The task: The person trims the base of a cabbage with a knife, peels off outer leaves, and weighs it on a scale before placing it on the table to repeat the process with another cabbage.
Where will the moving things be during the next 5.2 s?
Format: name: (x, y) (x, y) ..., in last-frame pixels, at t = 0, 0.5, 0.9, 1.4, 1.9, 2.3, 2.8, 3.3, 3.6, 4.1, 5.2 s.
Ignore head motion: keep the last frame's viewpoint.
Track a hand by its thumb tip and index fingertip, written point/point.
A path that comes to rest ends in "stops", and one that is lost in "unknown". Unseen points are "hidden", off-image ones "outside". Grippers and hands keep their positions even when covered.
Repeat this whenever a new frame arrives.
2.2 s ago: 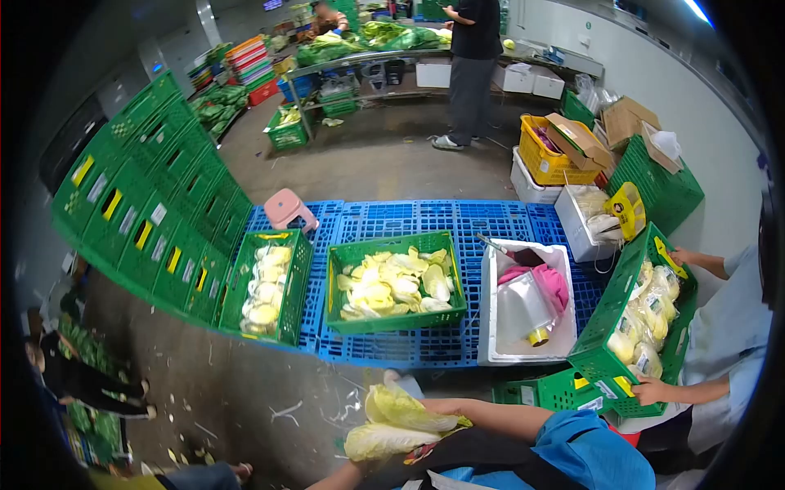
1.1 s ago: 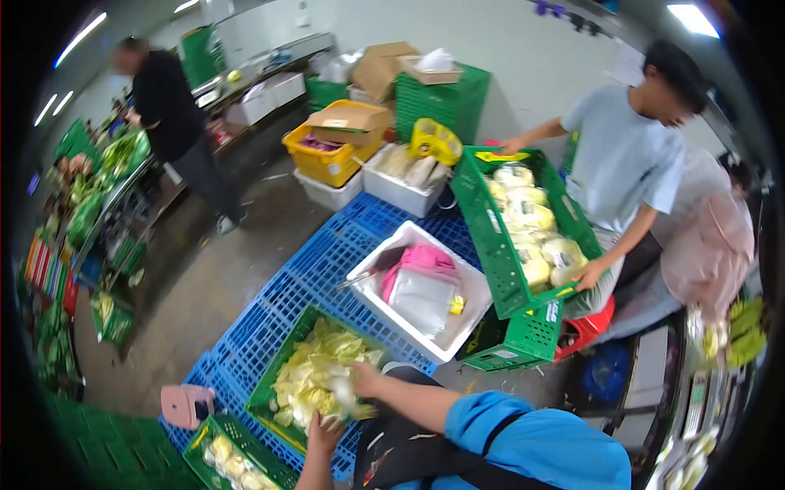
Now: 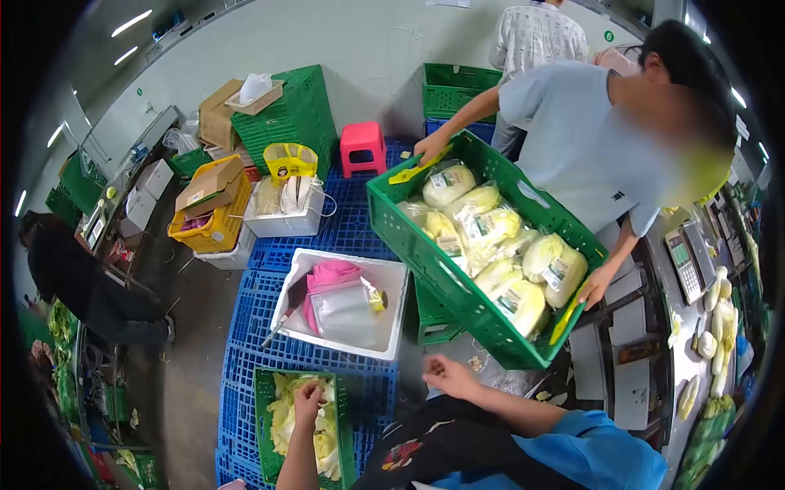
white foam box with plastic bags: (340, 303) (340, 303) (343, 306) (283, 282) stops
empty green plastic crate: (439, 315) (439, 315) (439, 315) (439, 315) (439, 315) (439, 315) (439, 315) (439, 315) (439, 315) (401, 277) (446, 258)
left hand: (321, 387)/(320, 382) (312, 392)/(311, 390) (299, 416)/(297, 416) (215, 377)/(215, 376) (221, 392)/(221, 391) (233, 393)/(233, 394) (307, 414)/(308, 418) (371, 410)/(369, 420) (370, 416)/(360, 424) (369, 425)/(352, 421) (396, 419)/(386, 423)
right hand: (424, 375)/(426, 362) (352, 314)/(366, 308) (392, 278)/(400, 265) (411, 313)/(426, 301) (414, 310)/(425, 305) (410, 283)/(423, 273) (321, 314)/(322, 310) (303, 370)/(300, 361) (339, 360)/(340, 356) (422, 283)/(430, 264) (439, 193)/(438, 192)

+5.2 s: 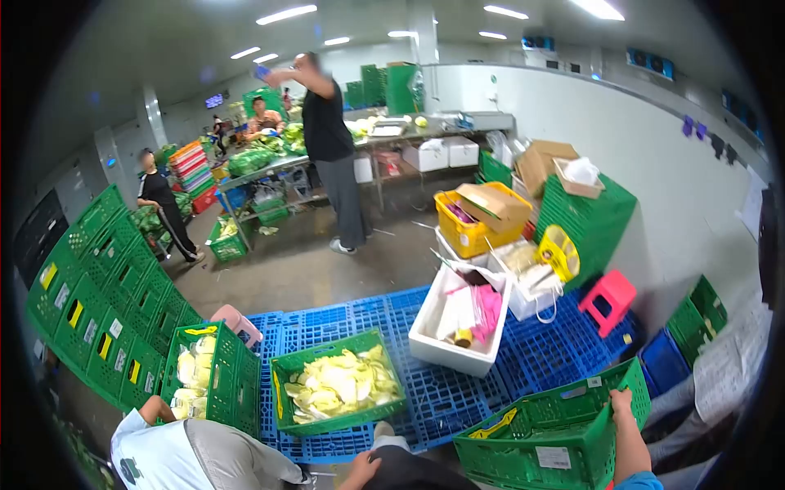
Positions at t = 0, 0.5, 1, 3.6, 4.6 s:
empty green plastic crate: (558, 435) (547, 388) (533, 345) hidden hidden

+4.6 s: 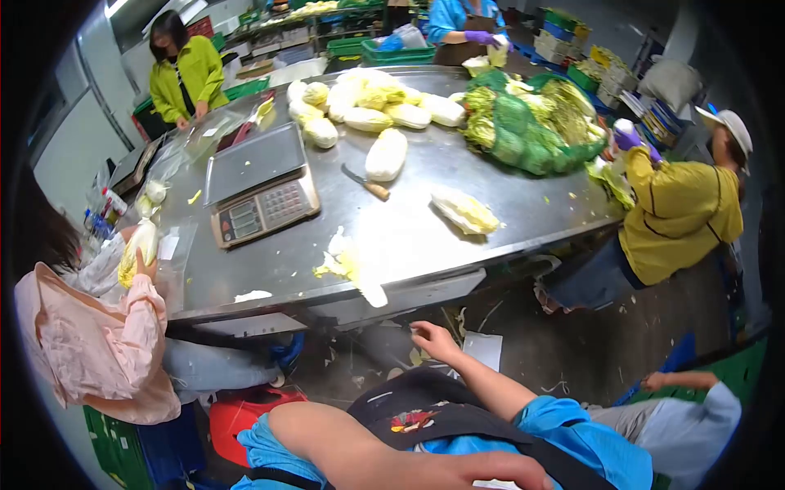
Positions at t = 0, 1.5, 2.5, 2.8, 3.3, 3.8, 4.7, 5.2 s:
large napa cabbage: (386, 156) (280, 219) (326, 217) (327, 218) (326, 223) (321, 201) (300, 207) (286, 209)
curved knife with wooden handle: (365, 183) (365, 183) (339, 214) (339, 208) (342, 206) (331, 145) stops
right hand: (415, 337)/(415, 325) (330, 199)/(329, 220) (348, 236)/(353, 231) (348, 235)/(354, 231) (352, 239)/(359, 240) (336, 184)/(338, 181) (312, 190)/(309, 186) (325, 184)/(326, 182)

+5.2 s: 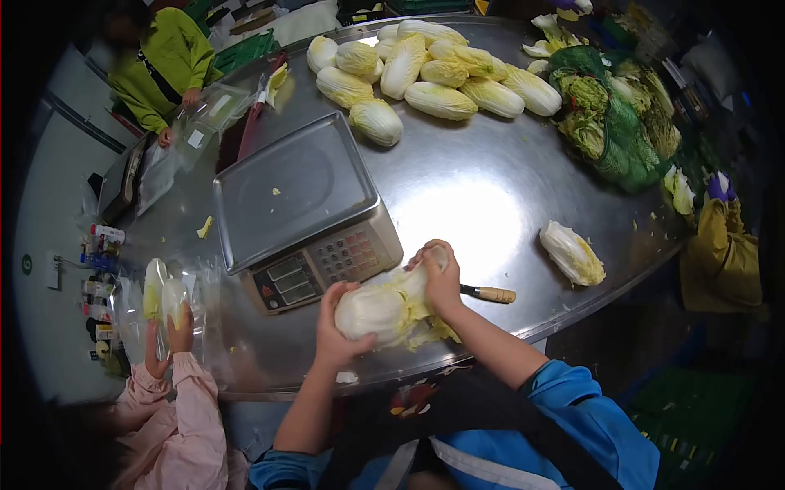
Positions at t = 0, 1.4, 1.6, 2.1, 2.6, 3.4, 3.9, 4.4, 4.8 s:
large napa cabbage: (378, 311) (468, 297) (457, 299) (437, 312) (451, 289) (488, 257) (493, 263) (493, 256) (489, 268)
narrow cabbage leaf: hidden (354, 358) (298, 341) stops
left hand: (375, 333)/(344, 284) (328, 293)/(328, 287) (404, 319)/(381, 277) (386, 294)/(390, 275) (447, 334)/(414, 274) (425, 328)/(405, 286) (443, 327)/(432, 319) (442, 316)/(446, 294) (402, 303)/(395, 277)
right hand: (426, 254)/(424, 247) (477, 314)/(474, 261) (452, 330)/(472, 259) (436, 338)/(453, 274) (476, 322)/(479, 249) (520, 265)/(498, 238) (515, 277)/(511, 241) (526, 270)/(512, 236) (536, 273)/(508, 238)

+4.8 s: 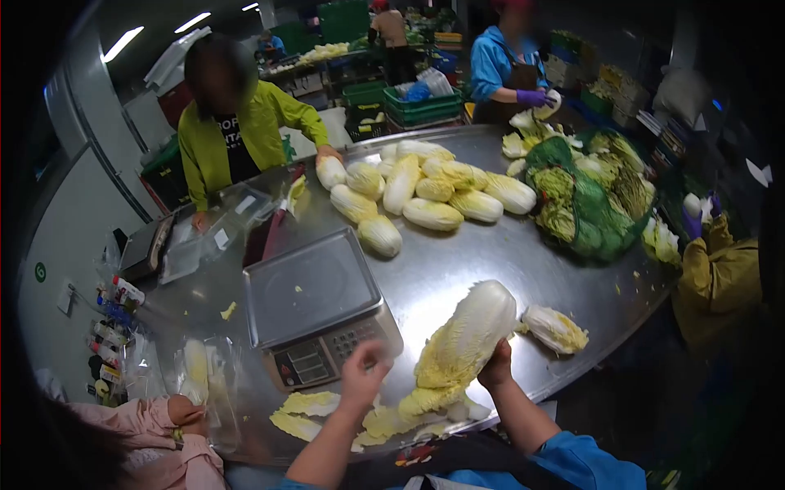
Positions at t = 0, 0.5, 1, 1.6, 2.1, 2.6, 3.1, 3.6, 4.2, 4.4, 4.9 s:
large napa cabbage: (466, 341) (443, 336) (454, 338) (470, 347) (454, 354) (376, 354) (348, 362) (365, 352) (385, 367) (382, 376) (335, 379)
broad cabbage leaf: hidden hidden hidden (388, 339) (395, 375) hidden hidden hidden hidden hidden hidden
white-stemmed cabbage leaf: hidden hidden hidden hidden hidden hidden hidden hidden hidden (439, 370) (525, 359)
left hand: (399, 370)/(394, 351) (419, 386)/(390, 338) (427, 386)/(398, 341) (350, 336)/(361, 334) (397, 361)/(385, 329) (349, 364)/(356, 340) (314, 353)/(336, 308) (327, 369)/(348, 336) (403, 403)/(355, 344) (381, 401)/(354, 349) (297, 385)/(317, 352)
right hand: (501, 338)/(481, 318) (450, 356)/(456, 319) (484, 335)/(468, 316) (506, 336)/(457, 309) (478, 335)/(456, 321) (443, 358)/(438, 347) (409, 412)/(401, 348) (390, 392)/(406, 329) (394, 368)/(395, 333) (423, 346)/(417, 330) (382, 408)/(388, 354)

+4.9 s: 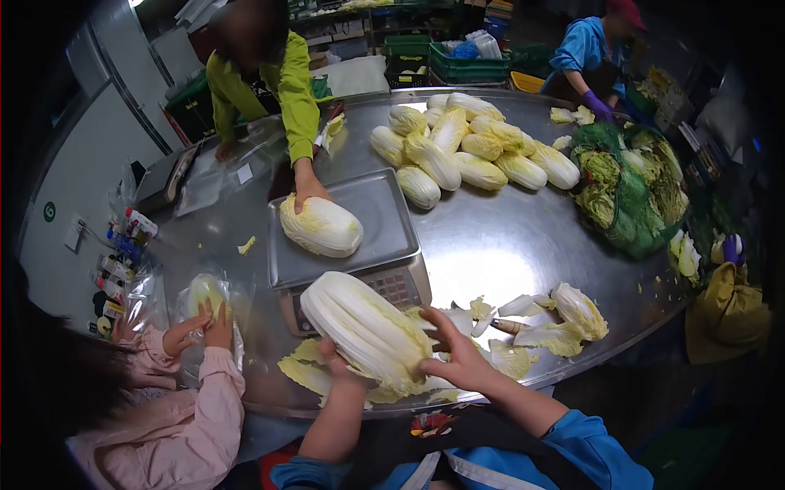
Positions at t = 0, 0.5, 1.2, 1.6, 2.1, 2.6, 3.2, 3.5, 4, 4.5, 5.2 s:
large napa cabbage: (365, 331) (382, 271) (351, 223) (351, 223) (345, 201) (219, 236) (205, 251) stops
pale yellow napa cabbage: hidden (555, 257) (555, 257) (555, 257) (555, 257) (555, 257) (568, 257) (466, 182) (352, 228) (347, 227) (225, 233)
left hand: (323, 334)/(348, 299) (361, 333)/(345, 306) (365, 374)/(365, 356) (373, 386)/(377, 366) (301, 285)/(293, 263) (204, 232)/(221, 228) (190, 245)/(184, 242) (237, 232)/(236, 226) (302, 299)/(300, 293) (325, 335)/(325, 329) (220, 228)/(217, 227)
right hand: (418, 370)/(429, 309) (400, 297)/(407, 263) (433, 253)/(448, 234) (415, 262)/(432, 240) (343, 216)/(355, 192) (350, 277)/(360, 258) (556, 270)/(565, 234) (489, 201)/(509, 184) (397, 227)/(424, 221) (406, 227)/(415, 188) (348, 199)/(366, 172)

